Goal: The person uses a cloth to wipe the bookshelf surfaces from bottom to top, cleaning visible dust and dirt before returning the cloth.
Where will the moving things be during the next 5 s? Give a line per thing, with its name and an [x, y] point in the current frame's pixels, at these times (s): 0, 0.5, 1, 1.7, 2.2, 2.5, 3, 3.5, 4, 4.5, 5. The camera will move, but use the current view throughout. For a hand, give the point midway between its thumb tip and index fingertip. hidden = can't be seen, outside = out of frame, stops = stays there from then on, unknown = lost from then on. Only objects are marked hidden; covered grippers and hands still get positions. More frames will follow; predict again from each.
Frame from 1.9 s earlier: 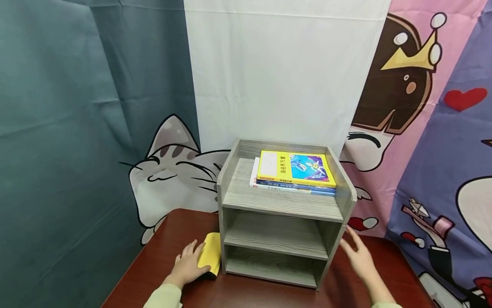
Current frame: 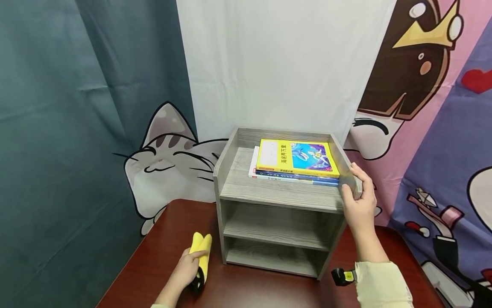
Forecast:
yellow and black cleaning cloth: [201, 259] [231, 272] [246, 245] [228, 258] [233, 256] [232, 256] [229, 254] [234, 257] [233, 257] [234, 255] [236, 254]
left hand: [201, 256] [231, 276] [247, 258] [250, 249] [251, 253] [251, 249] [247, 246] [252, 250] [252, 250] [243, 253] [247, 253]

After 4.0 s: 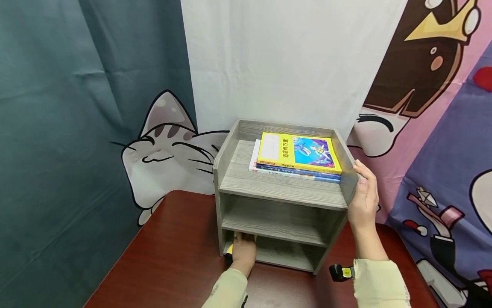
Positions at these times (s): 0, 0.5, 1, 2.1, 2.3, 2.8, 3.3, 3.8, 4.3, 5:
yellow and black cleaning cloth: [231, 251] [232, 248] [234, 247] [236, 247] [239, 247] [247, 248] [235, 247] [261, 251] [253, 249] [261, 250]
left hand: [250, 244] [241, 246] [245, 246] [244, 247] [249, 248] [255, 248] [243, 247] [270, 252] [261, 250] [271, 252]

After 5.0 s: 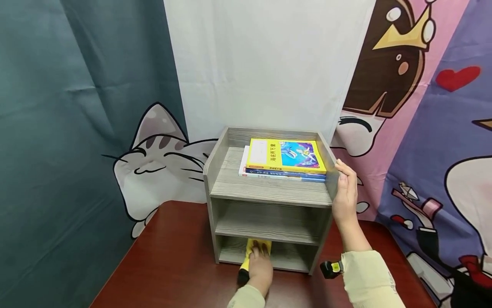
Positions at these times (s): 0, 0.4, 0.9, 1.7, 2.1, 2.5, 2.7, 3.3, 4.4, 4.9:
yellow and black cleaning cloth: [255, 254] [262, 255] [248, 254] [265, 256] [260, 255] [281, 258] [280, 258] [268, 256] [291, 263] [287, 259]
left hand: [265, 255] [271, 257] [259, 255] [275, 258] [272, 257] [292, 260] [292, 259] [278, 257] [304, 271] [304, 263]

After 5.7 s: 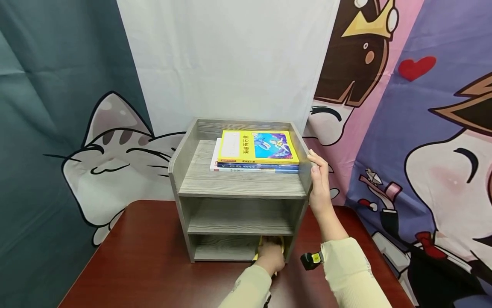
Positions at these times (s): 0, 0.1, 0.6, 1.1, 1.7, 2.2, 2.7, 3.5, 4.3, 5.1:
yellow and black cleaning cloth: [264, 252] [267, 252] [279, 256] [283, 252] [284, 252] [285, 257] hidden hidden [283, 256] [268, 251]
left hand: [281, 259] [281, 259] [282, 253] [283, 244] [282, 243] [284, 248] unknown

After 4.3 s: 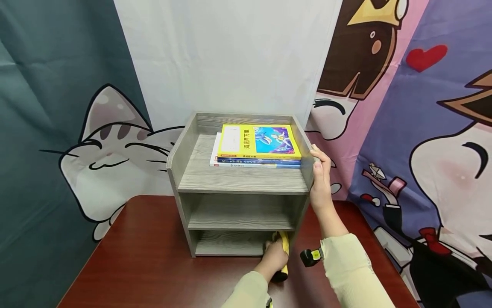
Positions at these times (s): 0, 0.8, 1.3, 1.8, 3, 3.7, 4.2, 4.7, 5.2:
yellow and black cleaning cloth: [284, 252] [269, 247] [237, 248] hidden [248, 244] [280, 254] [277, 255] [267, 248] [265, 248]
left hand: [284, 250] [277, 246] [248, 243] unknown
right hand: [314, 157] [315, 158] [316, 158] [316, 157] [316, 157] [316, 158] [314, 197] [264, 249] [268, 245]

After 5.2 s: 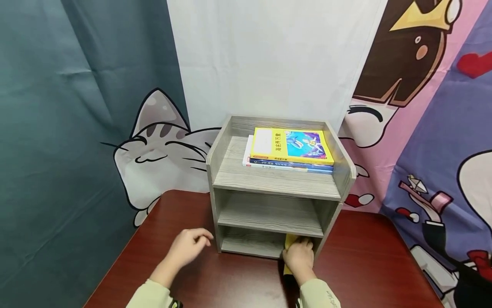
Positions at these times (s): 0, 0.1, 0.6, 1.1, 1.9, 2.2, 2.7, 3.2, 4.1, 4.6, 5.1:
yellow and black cleaning cloth: [290, 252] [290, 251] [288, 252] [285, 250] [283, 251] [271, 251] [263, 248] [251, 247] [225, 245] [220, 251] [217, 246]
left hand: [209, 240] [203, 230] [214, 193] [217, 193] stops
right hand: [293, 248] [293, 250] [291, 248] [286, 249] [286, 248] [273, 248] [263, 246] [252, 246] [225, 246] [222, 239] [218, 235]

